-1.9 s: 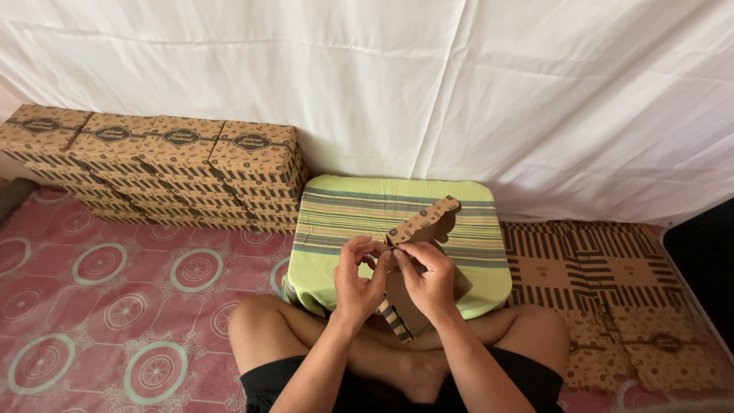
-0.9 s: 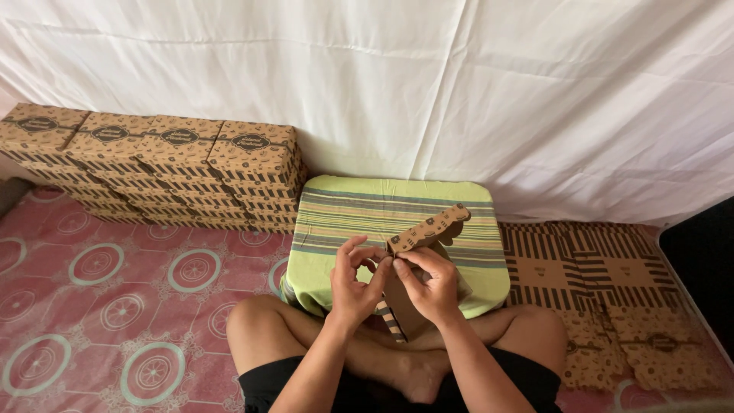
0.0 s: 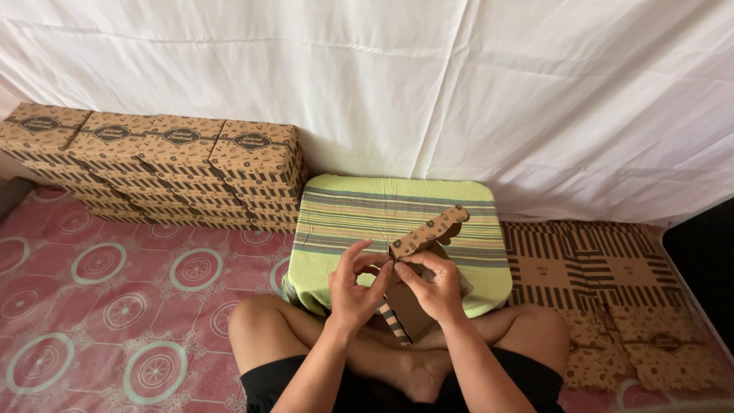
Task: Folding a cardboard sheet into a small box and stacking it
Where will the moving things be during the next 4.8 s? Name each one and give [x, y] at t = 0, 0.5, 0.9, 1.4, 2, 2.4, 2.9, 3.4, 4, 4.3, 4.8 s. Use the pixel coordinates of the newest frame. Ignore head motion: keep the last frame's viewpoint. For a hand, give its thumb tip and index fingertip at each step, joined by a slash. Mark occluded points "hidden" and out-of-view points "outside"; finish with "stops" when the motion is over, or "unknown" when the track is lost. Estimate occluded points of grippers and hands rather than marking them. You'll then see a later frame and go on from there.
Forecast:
left hand: [390, 265]/[368, 237] [390, 268]/[374, 243] [388, 266]/[368, 243] [393, 269]/[372, 240] [391, 269]/[370, 240] [390, 272]/[375, 240] [391, 274]/[380, 243] [393, 279]/[379, 241] [395, 270]/[386, 246] [406, 275]/[394, 246] [401, 270]/[388, 252]
right hand: [393, 268]/[396, 265] [395, 272]/[395, 269] [394, 271]/[396, 269] [397, 275]/[401, 268] [399, 276]/[401, 266] [399, 276]/[402, 268] [400, 278]/[403, 269] [402, 282]/[402, 272] [402, 269]/[397, 265] [400, 266]/[397, 267] [397, 272]/[391, 272]

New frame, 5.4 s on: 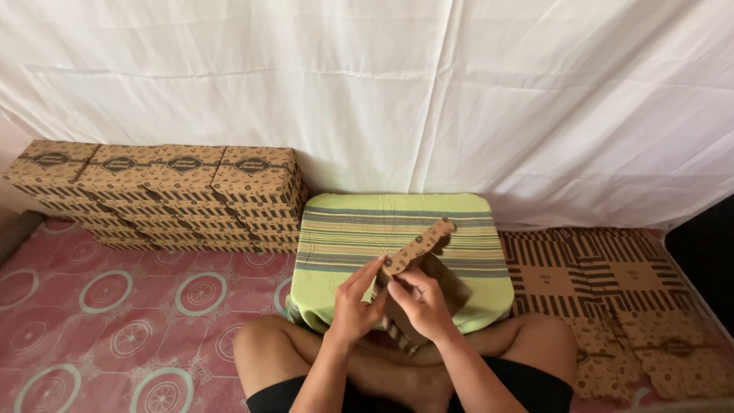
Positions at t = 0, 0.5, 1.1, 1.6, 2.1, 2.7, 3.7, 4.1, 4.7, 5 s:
small printed cardboard box: [420, 287] [413, 281] [404, 289] [400, 287] [398, 286] [396, 270] [395, 273] [395, 275] [395, 283] [392, 281]
left hand: [387, 293]/[384, 256] [372, 267]/[371, 240] [355, 262]/[352, 252] [351, 262]/[350, 251] [360, 274]/[352, 248] [361, 258]/[356, 243] [349, 254]/[352, 244] [354, 262]/[347, 238] [344, 272]/[343, 261] [364, 298]/[352, 282]
right hand: [392, 289]/[384, 277] [446, 251]/[461, 231] [456, 258]/[449, 245] [456, 255]/[447, 242] [452, 279]/[459, 243] [441, 248]/[443, 247] [436, 255]/[438, 249] [436, 257]/[439, 252] [455, 276]/[451, 265] [432, 296]/[433, 285]

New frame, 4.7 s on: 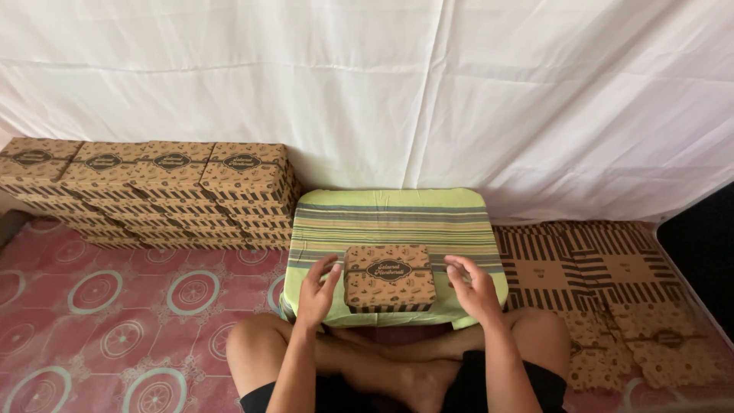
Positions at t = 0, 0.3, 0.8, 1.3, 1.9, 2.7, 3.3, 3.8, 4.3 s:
small printed cardboard box: [390, 278] [387, 276] [387, 270] [388, 266] [388, 266] [388, 267] [389, 265] stops
left hand: [338, 267]/[337, 256] [358, 294]/[347, 277] [367, 294]/[348, 267] [374, 292]/[351, 264] [372, 293]/[347, 264] [375, 296]/[349, 269] [359, 265]/[349, 244] [400, 295]/[385, 245] [391, 291]/[364, 238]
right hand: [449, 269]/[446, 258] [427, 290]/[428, 279] [415, 303]/[423, 264] [407, 293]/[430, 259] [413, 290]/[428, 266] [421, 292]/[436, 269] [413, 265]/[426, 247] [407, 263]/[422, 230] [411, 265]/[428, 239]

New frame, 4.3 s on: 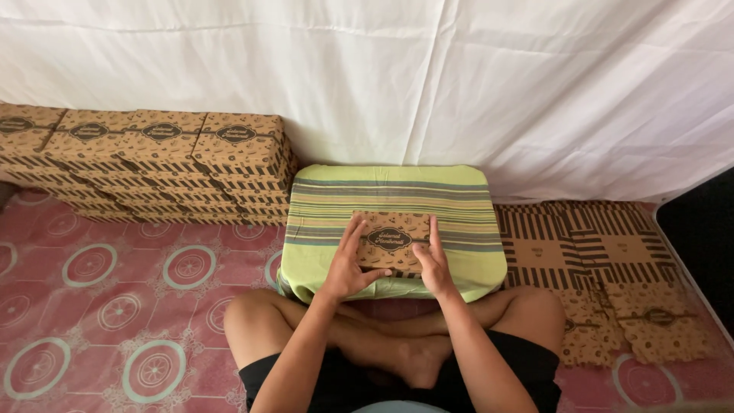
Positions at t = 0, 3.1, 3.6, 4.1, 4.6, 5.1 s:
small printed cardboard box: [392, 243] [212, 257] stops
flat die-cut cardboard sheet: [549, 276] [549, 276] [549, 276] [549, 276] [549, 276] [645, 281]
left hand: [392, 273]/[366, 219] [251, 203]/[230, 221] [310, 298]/[302, 299] [317, 302]/[307, 301] [313, 304]/[304, 299] [318, 299]/[308, 297]

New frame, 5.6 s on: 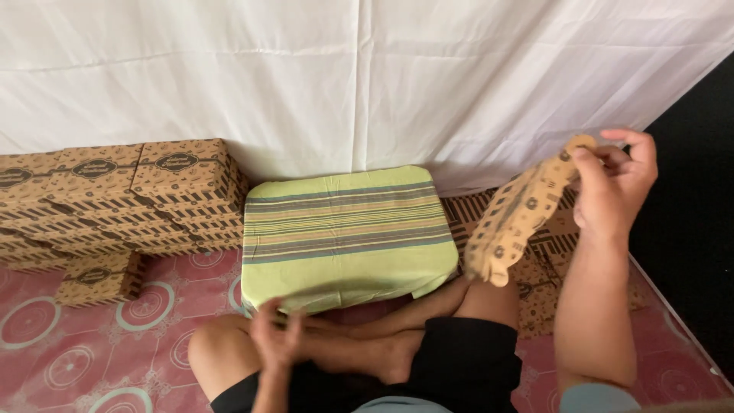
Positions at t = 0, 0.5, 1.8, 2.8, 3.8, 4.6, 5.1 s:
flat die-cut cardboard sheet: [522, 212] [369, 204] [346, 234] [338, 221] [334, 220] stops
left hand: [300, 310]/[281, 297] [341, 283]/[340, 269] [305, 328]/[315, 281] [315, 259]/[300, 246] [340, 307]/[329, 257] [336, 307]/[329, 258] [341, 295]/[327, 256]
right hand: [580, 154]/[607, 136] [418, 124]/[435, 97] [416, 292]/[404, 244] [392, 249]/[389, 227] [337, 313]/[352, 253] [349, 305]/[360, 250] [370, 296]/[376, 246]

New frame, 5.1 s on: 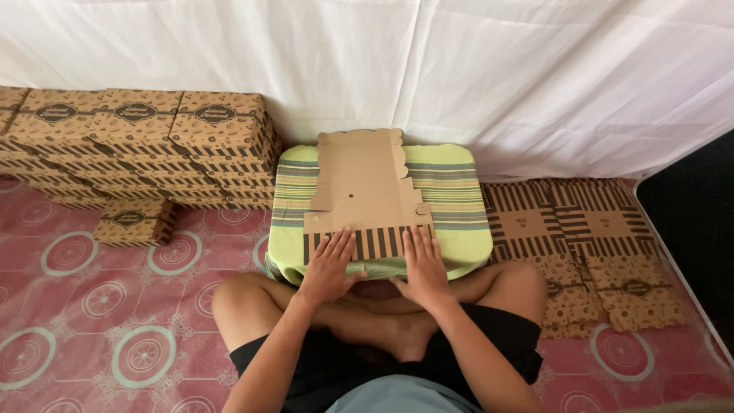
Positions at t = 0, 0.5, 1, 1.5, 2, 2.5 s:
left hand: [363, 275]/[353, 234] [357, 255]/[353, 228] [424, 275]/[407, 230] [365, 255]/[331, 225] [363, 254]/[341, 225] [412, 270]/[403, 236]
right hand: [392, 280]/[405, 230] [357, 281]/[364, 230] [406, 260]/[408, 227] [396, 273]/[411, 226] [400, 275]/[411, 229] [402, 265]/[412, 230]

